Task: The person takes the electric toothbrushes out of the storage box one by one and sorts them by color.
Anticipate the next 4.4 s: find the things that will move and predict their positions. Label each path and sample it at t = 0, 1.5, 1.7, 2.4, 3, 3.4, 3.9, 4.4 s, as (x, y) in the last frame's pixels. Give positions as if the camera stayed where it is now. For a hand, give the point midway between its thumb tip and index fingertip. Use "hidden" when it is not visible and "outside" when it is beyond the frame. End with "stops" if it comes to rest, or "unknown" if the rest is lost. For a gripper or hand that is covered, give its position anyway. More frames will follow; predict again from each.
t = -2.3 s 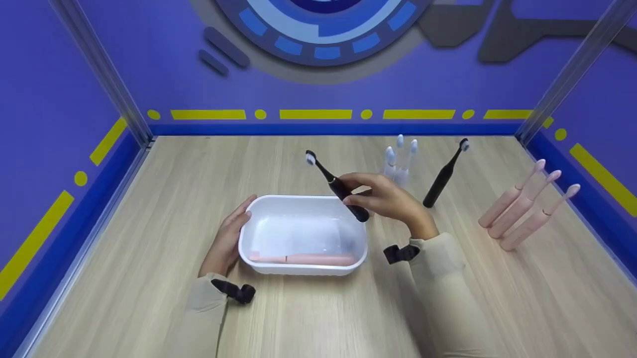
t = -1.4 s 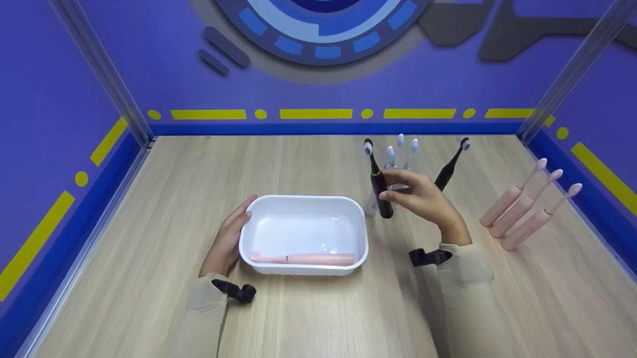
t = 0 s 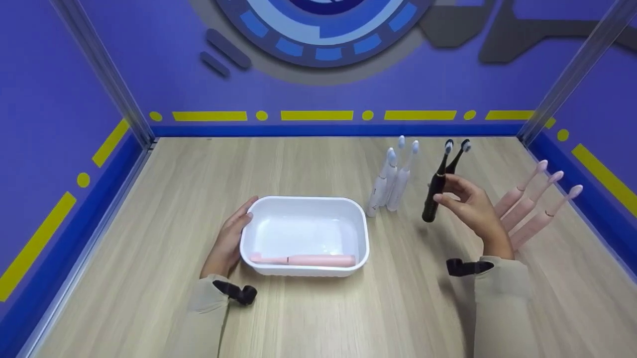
black electric toothbrush: (437, 185) (458, 188) stops
right hand: (439, 192) (457, 196) (457, 195) (459, 193) (458, 192) (458, 192) (460, 192) (465, 190)

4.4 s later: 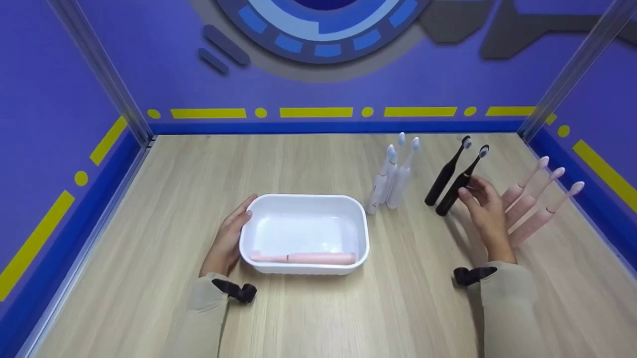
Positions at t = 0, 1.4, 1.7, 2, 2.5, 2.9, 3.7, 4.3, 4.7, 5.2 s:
right hand: (466, 187) (477, 184) (471, 183) (462, 183) (449, 180) (435, 178) (382, 189) (346, 206) (327, 219) (317, 236)

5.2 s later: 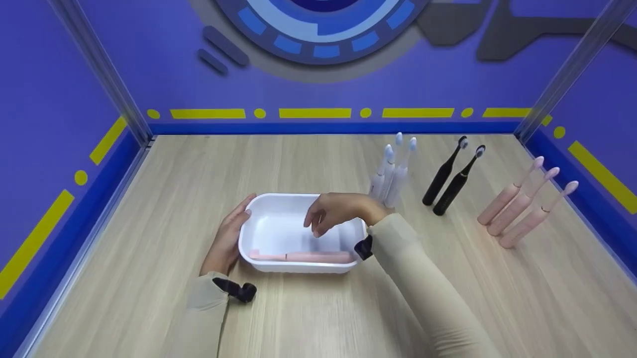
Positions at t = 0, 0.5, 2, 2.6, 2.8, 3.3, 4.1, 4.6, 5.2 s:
pink electric toothbrush: (303, 258) (303, 258) (302, 257) (301, 255) (301, 252) (301, 246) (303, 230) (305, 222) (311, 214)
right hand: (316, 235) (315, 247) (309, 260) (309, 258) (312, 256) (311, 252) (307, 238) (306, 231) (313, 221)

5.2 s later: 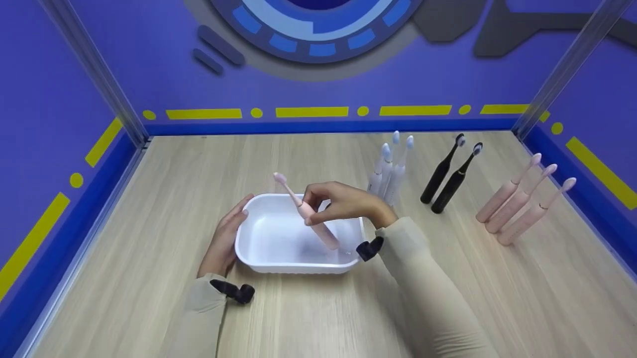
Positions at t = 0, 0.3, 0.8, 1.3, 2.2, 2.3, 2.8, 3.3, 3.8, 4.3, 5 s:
pink electric toothbrush: (309, 214) (315, 207) (333, 195) (354, 189) (397, 184) (403, 184) (435, 181) (455, 186) (468, 197) (489, 209) (521, 218)
right hand: (311, 221) (317, 214) (336, 202) (357, 196) (401, 190) (407, 189) (437, 187) (456, 192) (470, 201) (489, 213) (520, 214)

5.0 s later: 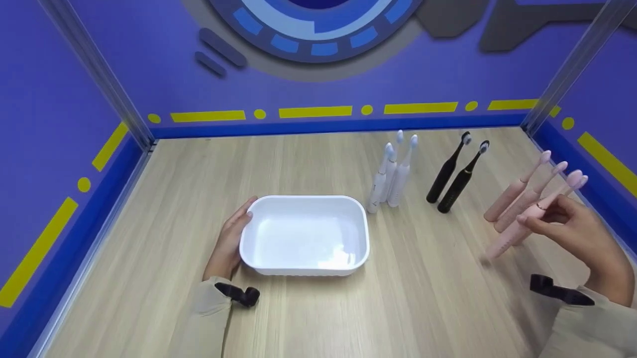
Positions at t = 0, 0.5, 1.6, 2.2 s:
pink electric toothbrush: (530, 217) (546, 224) (554, 226) (552, 225)
right hand: (529, 213) (543, 225) (553, 226) (548, 225)

